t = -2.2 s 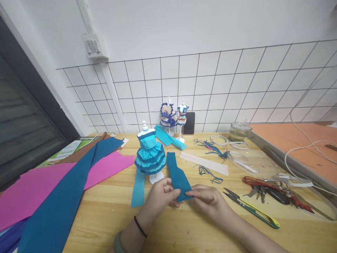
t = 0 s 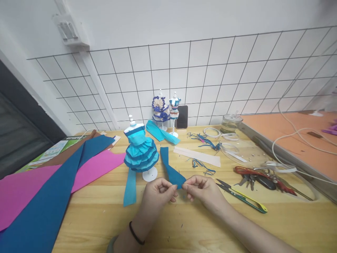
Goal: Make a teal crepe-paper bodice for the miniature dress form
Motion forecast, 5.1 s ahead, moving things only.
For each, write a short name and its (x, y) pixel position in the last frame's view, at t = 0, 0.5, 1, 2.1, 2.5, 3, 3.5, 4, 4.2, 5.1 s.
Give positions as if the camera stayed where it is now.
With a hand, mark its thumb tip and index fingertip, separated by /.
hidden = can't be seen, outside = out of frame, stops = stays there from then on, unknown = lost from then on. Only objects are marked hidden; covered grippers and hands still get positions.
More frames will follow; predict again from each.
left hand: (179, 185)/(175, 191) (178, 185)/(168, 186) (176, 183)/(166, 172) (177, 185)/(168, 170) (175, 184)/(167, 167) (178, 191)/(175, 174) (176, 189)/(179, 186) stops
right hand: (182, 185)/(184, 188) (183, 185)/(186, 183) (183, 183)/(186, 182) (182, 187)/(184, 177) (183, 189)/(185, 182) (183, 190)/(180, 184) (185, 188)/(179, 182) (184, 190)/(178, 184) (184, 189)/(179, 184) (184, 187)/(182, 188)

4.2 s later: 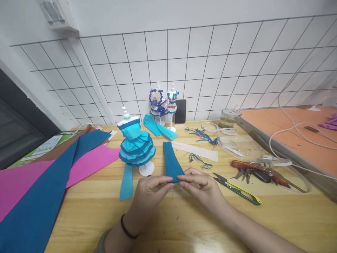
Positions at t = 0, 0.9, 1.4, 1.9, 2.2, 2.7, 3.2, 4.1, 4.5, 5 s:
right hand: (180, 183)/(175, 179) (180, 181)/(178, 182) (179, 184)/(177, 183) (180, 181)/(181, 177) (180, 180)/(181, 178) (180, 179)/(182, 179) (180, 180)/(181, 180) (180, 179)/(184, 174) (178, 183)/(182, 176) (178, 182)/(179, 178)

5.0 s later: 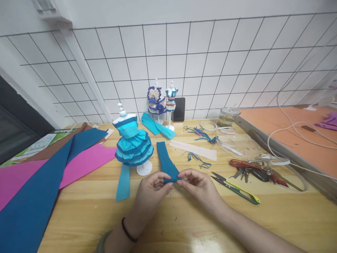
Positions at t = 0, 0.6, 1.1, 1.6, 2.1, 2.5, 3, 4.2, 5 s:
left hand: (174, 185)/(171, 180) (173, 185)/(173, 183) (171, 184)/(171, 181) (171, 184)/(172, 179) (172, 184)/(174, 184) (172, 183)/(171, 181) (171, 182)/(170, 180) (171, 182)/(167, 179) (172, 184)/(169, 170)

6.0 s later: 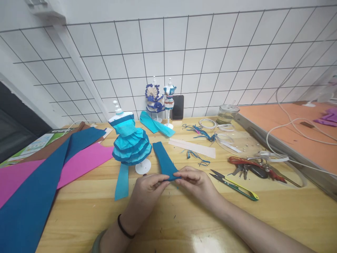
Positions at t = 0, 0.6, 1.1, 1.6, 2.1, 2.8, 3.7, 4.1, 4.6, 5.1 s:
left hand: (168, 182)/(171, 179) (167, 182)/(171, 179) (167, 182)/(171, 182) (170, 184)/(175, 184) (169, 182)/(173, 182) (168, 179)/(166, 178) (169, 179)/(165, 180) (172, 183)/(170, 167) (170, 182)/(168, 167) (168, 181)/(171, 177)

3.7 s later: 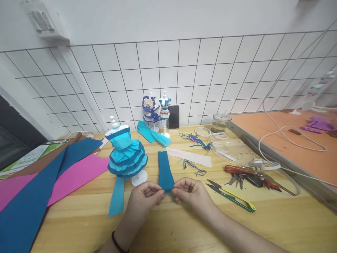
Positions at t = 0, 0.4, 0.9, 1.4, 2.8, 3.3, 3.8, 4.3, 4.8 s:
left hand: (165, 192)/(161, 192) (169, 196)/(167, 179) (166, 195)/(164, 178) (165, 194)/(168, 189) (166, 195)/(167, 193) (166, 194)/(165, 193) (167, 192)/(164, 192) (168, 193)/(162, 178) (169, 196)/(165, 176)
right hand: (171, 190)/(175, 189) (170, 193)/(171, 189) (171, 192)/(168, 188) (173, 191)/(168, 189) (172, 193)/(171, 191) (173, 193)/(174, 190) (173, 191)/(174, 190) (172, 192)/(176, 186) (170, 195)/(172, 189)

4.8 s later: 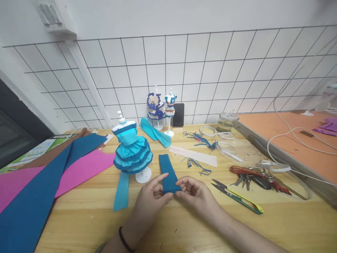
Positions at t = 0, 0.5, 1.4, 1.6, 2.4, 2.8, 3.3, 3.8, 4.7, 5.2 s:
dark teal crepe-paper strip: (168, 173) (168, 172) (170, 171) (170, 173) (170, 172) (171, 165) (169, 165) (171, 174) (172, 175) (169, 173)
left hand: (174, 194)/(169, 174) (172, 193)/(168, 193) (171, 192)/(171, 191) (172, 194)/(174, 191) (171, 192)/(169, 193) (171, 193)/(169, 193) (172, 191)/(168, 191) (172, 191)/(164, 179) (175, 191)/(166, 175) (173, 192)/(165, 172)
right hand: (175, 193)/(176, 186) (176, 191)/(173, 187) (177, 190)/(173, 191) (177, 191)/(173, 192) (176, 191)/(178, 191) (176, 190)/(179, 190) (176, 189)/(180, 190) (176, 189)/(181, 185) (175, 192)/(178, 186) (175, 191)/(177, 186)

